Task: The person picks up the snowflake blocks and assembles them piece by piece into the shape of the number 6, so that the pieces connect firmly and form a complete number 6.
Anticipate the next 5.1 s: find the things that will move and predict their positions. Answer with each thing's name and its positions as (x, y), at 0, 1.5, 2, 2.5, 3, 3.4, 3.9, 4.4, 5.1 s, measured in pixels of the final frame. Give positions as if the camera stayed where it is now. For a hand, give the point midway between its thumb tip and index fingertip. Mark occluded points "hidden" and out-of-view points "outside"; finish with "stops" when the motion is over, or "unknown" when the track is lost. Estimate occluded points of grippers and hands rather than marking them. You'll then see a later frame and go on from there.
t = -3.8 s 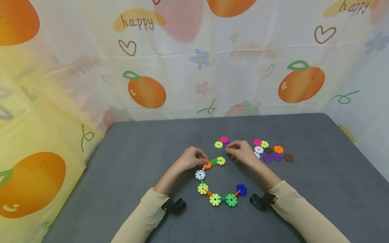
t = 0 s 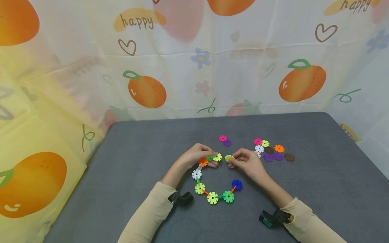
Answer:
yellow-green snowflake block: (229, 159) (227, 157) (228, 157) (227, 160) (223, 158) (222, 157) (222, 157) (221, 155) (220, 153)
purple snowflake block: (227, 143) (227, 143) (227, 143) (227, 143) (227, 142) (228, 145) (231, 149) (230, 157) (230, 156)
right hand: (226, 159) (221, 160) (223, 160) (229, 147) (225, 142) (228, 143) (227, 147) (228, 155) (227, 155)

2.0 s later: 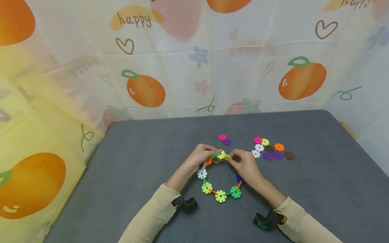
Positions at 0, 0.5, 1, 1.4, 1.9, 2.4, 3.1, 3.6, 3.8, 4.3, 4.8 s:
yellow-green snowflake block: (228, 157) (226, 159) (223, 158) (222, 156) (222, 156) (221, 154) (219, 153) (221, 156) stops
purple snowflake block: (227, 142) (227, 142) (227, 141) (227, 144) (230, 148) (230, 156) (229, 155) (230, 156) (231, 156) (229, 157) (227, 155)
right hand: (222, 159) (228, 146) (225, 141) (228, 142) (227, 146) (227, 154) (226, 154) (226, 155) (226, 155) (225, 155) (224, 151)

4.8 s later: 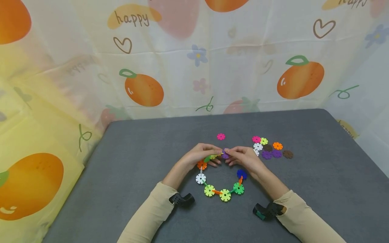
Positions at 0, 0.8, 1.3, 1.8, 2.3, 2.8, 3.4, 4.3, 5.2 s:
pink snowflake block: (221, 136) (221, 136) (223, 140) (230, 144) (228, 155) stops
right hand: (222, 150) (220, 137) (220, 139) (227, 142) (227, 156) (223, 158) (223, 159) (224, 156) (224, 155)

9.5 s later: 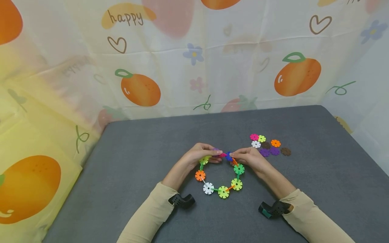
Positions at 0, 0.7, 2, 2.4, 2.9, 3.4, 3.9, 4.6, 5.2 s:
multicolored snowflake block chain: (220, 174) (221, 172) (224, 175) (224, 174) (225, 174) (224, 174) (226, 176) (228, 180) (225, 190)
yellow-green snowflake block: hidden (211, 156) (219, 157) (218, 156) (218, 156) (219, 156) (227, 158) (232, 162) (236, 174)
purple snowflake block: (216, 151) (217, 153) (225, 157) (225, 156) (225, 156) (225, 156) (233, 160) (238, 165) (242, 181)
pink snowflake block: (223, 155) (223, 154) (231, 158) (231, 158) (231, 158) (231, 158) (238, 163) (243, 169) (244, 187)
white snowflake block: hidden hidden hidden hidden (252, 151) (252, 150) (253, 149) (235, 153) (234, 156)
left hand: (218, 153) (212, 149) (206, 155) (204, 154) (202, 167) (204, 169) (203, 166) (206, 167) (207, 168)
right hand: (226, 156) (227, 154) (232, 157) (240, 149) (254, 143) (246, 150) (246, 148) (230, 151) (229, 153)

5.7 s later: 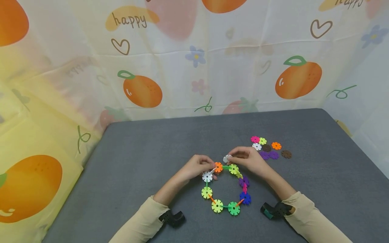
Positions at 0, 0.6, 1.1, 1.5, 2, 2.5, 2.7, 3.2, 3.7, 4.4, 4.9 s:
multicolored snowflake block chain: (226, 188) (225, 187) (224, 188) (221, 188) (221, 187) (218, 182) (221, 180) (222, 181) stops
yellow-green snowflake block: (239, 174) (239, 175) (240, 177) (239, 180) (237, 178) (233, 170) (233, 166) (234, 167) stops
purple snowflake block: (244, 182) (244, 182) (243, 185) (242, 188) (240, 185) (237, 177) (237, 172) (239, 173) stops
pink snowflake block: (245, 188) (245, 188) (244, 191) (240, 195) (238, 193) (237, 184) (238, 179) (240, 179) stops
white snowflake block: (227, 159) (227, 161) (227, 161) (228, 162) (226, 160) (218, 156) (217, 154) (217, 156) stops
white snowflake block: (257, 146) (257, 146) (257, 146) (257, 146) (256, 147) (256, 147) (256, 147) (257, 147) (257, 148) (255, 149) (231, 153)
left hand: (212, 166) (214, 166) (215, 165) (215, 163) (215, 161) (211, 159) (210, 158) (213, 155) (213, 156) stops
right hand: (225, 158) (224, 161) (224, 162) (224, 163) (223, 158) (245, 145) (250, 146) (251, 147) (251, 147) (250, 148) (230, 149)

